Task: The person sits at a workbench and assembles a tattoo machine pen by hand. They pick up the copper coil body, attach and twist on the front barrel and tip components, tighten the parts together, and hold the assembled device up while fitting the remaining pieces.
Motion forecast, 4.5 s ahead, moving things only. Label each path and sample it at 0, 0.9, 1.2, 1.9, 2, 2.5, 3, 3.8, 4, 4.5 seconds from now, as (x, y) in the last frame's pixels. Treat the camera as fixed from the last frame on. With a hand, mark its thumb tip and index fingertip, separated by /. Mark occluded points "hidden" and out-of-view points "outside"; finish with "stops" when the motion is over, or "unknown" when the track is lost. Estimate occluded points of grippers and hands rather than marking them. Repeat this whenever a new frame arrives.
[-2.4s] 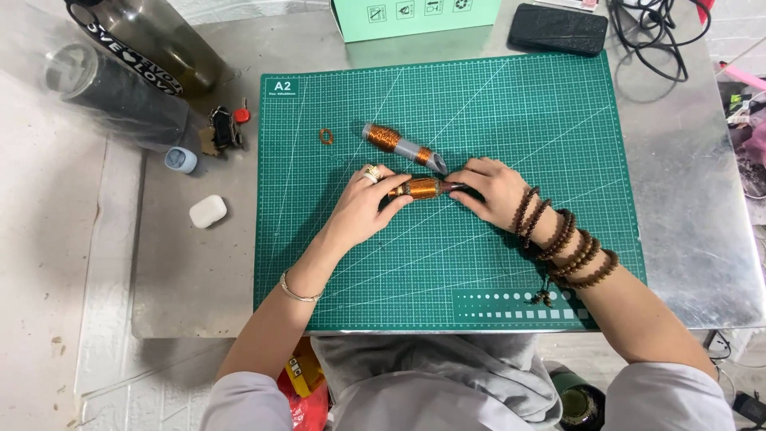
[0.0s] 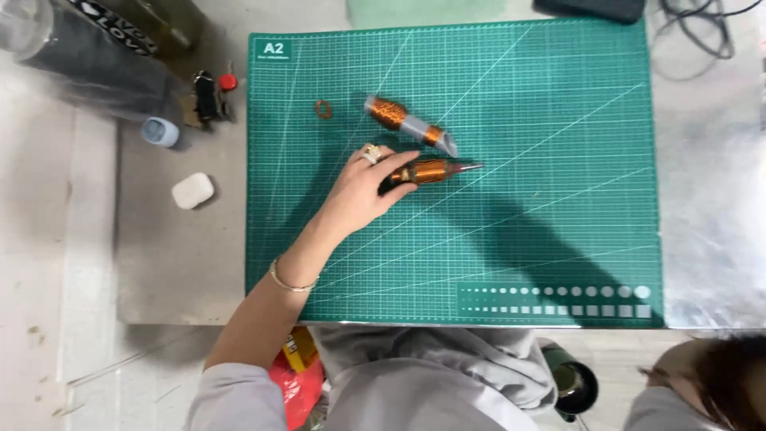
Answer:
left hand: (414, 187)/(417, 157) (406, 178)/(407, 167) (404, 178)/(406, 175) (402, 191)/(404, 173) (403, 190)/(405, 172) (400, 175)/(407, 166) (413, 181)/(417, 170) (424, 181)/(426, 165) (428, 181)/(429, 167) (428, 183)/(432, 169)
right hand: (721, 210)/(752, 179) (543, 116)/(545, 89) (422, 183)/(424, 156) (443, 186)/(442, 164) (444, 185)/(443, 164) (451, 174)/(450, 164) (451, 172)/(447, 161) (456, 177)/(446, 157) stops

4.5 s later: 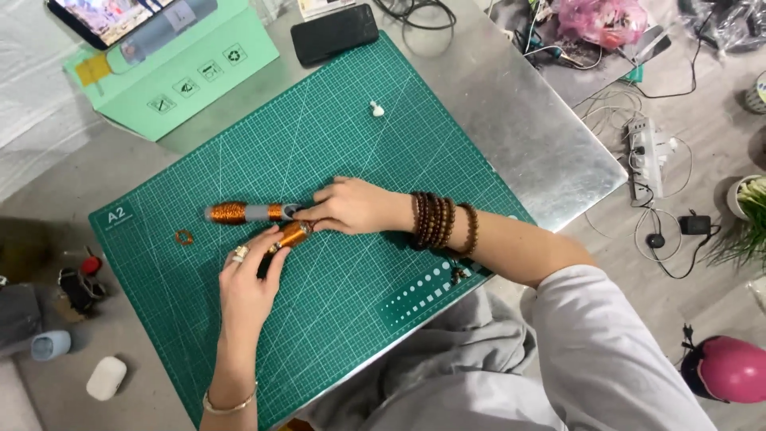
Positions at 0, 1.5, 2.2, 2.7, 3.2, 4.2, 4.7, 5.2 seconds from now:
right hand: (312, 229)/(295, 219) (392, 78)/(401, 92) (405, 65)/(416, 77) (405, 67)/(414, 77) (404, 66)/(413, 78) (402, 68)/(407, 73) (400, 61)/(407, 68) (397, 61)/(403, 69)

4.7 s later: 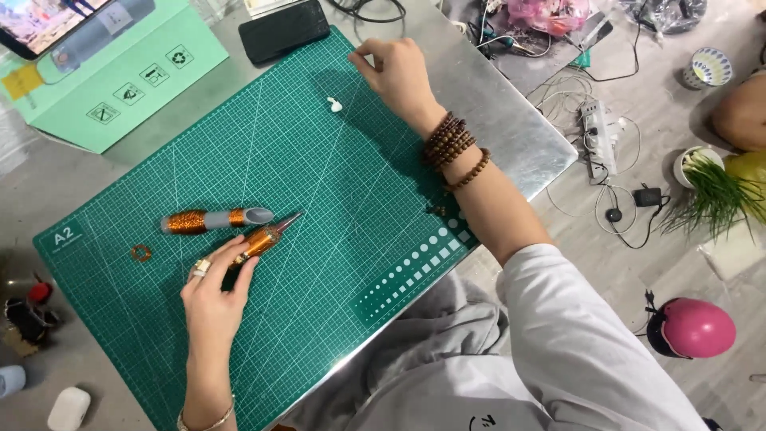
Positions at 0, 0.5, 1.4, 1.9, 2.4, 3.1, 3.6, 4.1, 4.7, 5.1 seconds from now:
left hand: (255, 262)/(246, 245) (255, 261)/(246, 245) (251, 257)/(243, 242) (261, 253)/(252, 251) (262, 252)/(250, 251) (257, 254)/(240, 247) (252, 259)/(244, 244) (256, 269)/(240, 250) (258, 271)/(244, 253) (258, 263)/(255, 261)
right hand: (349, 56)/(357, 63) (346, 56)/(353, 64) (325, 88)/(323, 91) (274, 257)/(261, 237) (275, 244)/(254, 229) (272, 246)/(252, 230) (272, 248)/(262, 232) (277, 239)/(278, 230) (272, 257)/(261, 238) (272, 260)/(259, 238)

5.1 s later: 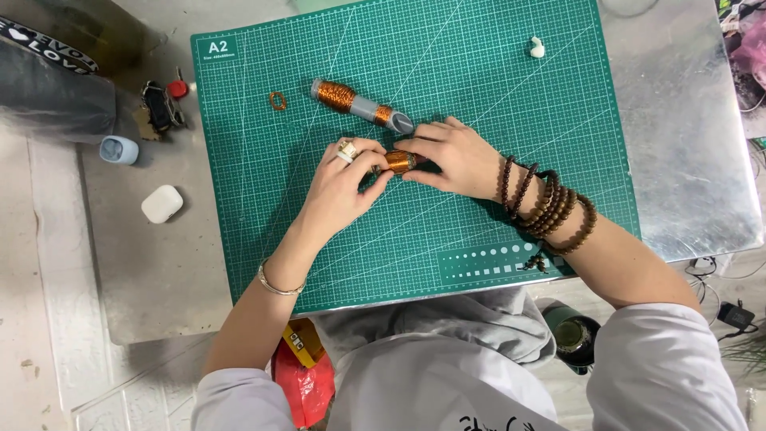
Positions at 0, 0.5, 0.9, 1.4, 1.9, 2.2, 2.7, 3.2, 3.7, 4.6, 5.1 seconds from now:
left hand: (387, 173)/(387, 169) (386, 174)/(383, 174) (387, 170)/(383, 177) (390, 168)/(382, 172) (382, 172)/(382, 158) (388, 189)/(387, 163) (398, 200)/(392, 167) (413, 313)/(384, 288) (406, 297)/(410, 290) (359, 247)/(354, 217) (389, 203)/(388, 175)
right hand: (400, 177)/(398, 149) (403, 179)/(397, 153) (403, 179)/(398, 155) (403, 178)/(398, 152) (404, 178)/(400, 154) (404, 188)/(400, 163) (410, 199)/(407, 173) (427, 340)/(428, 327) (418, 284)/(412, 266) (420, 189)/(418, 166) (421, 184)/(421, 176)

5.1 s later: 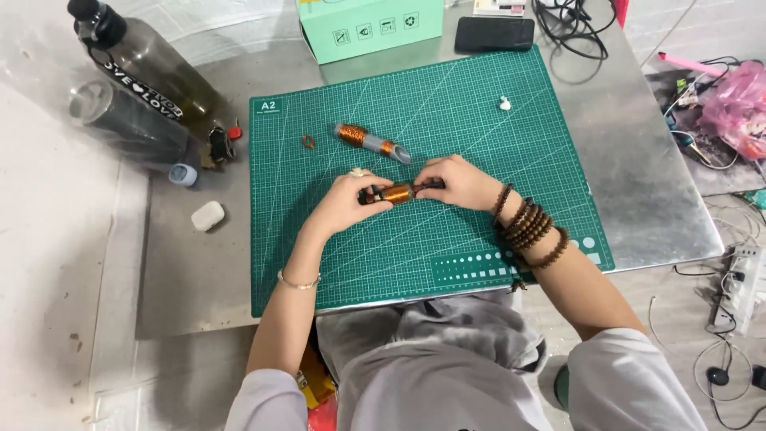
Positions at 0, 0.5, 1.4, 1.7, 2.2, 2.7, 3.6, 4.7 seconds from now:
left hand: (388, 205)/(388, 185) (393, 210)/(391, 189) (395, 216)/(392, 189) (397, 213)/(393, 188) (399, 199)/(400, 189) (399, 201)/(400, 190) (387, 199)/(392, 193) (394, 197)/(394, 170)
right hand: (415, 194)/(415, 189) (409, 191)/(405, 179) (403, 206)/(406, 203) (423, 177)/(424, 169) (571, 85)/(566, 99) unknown

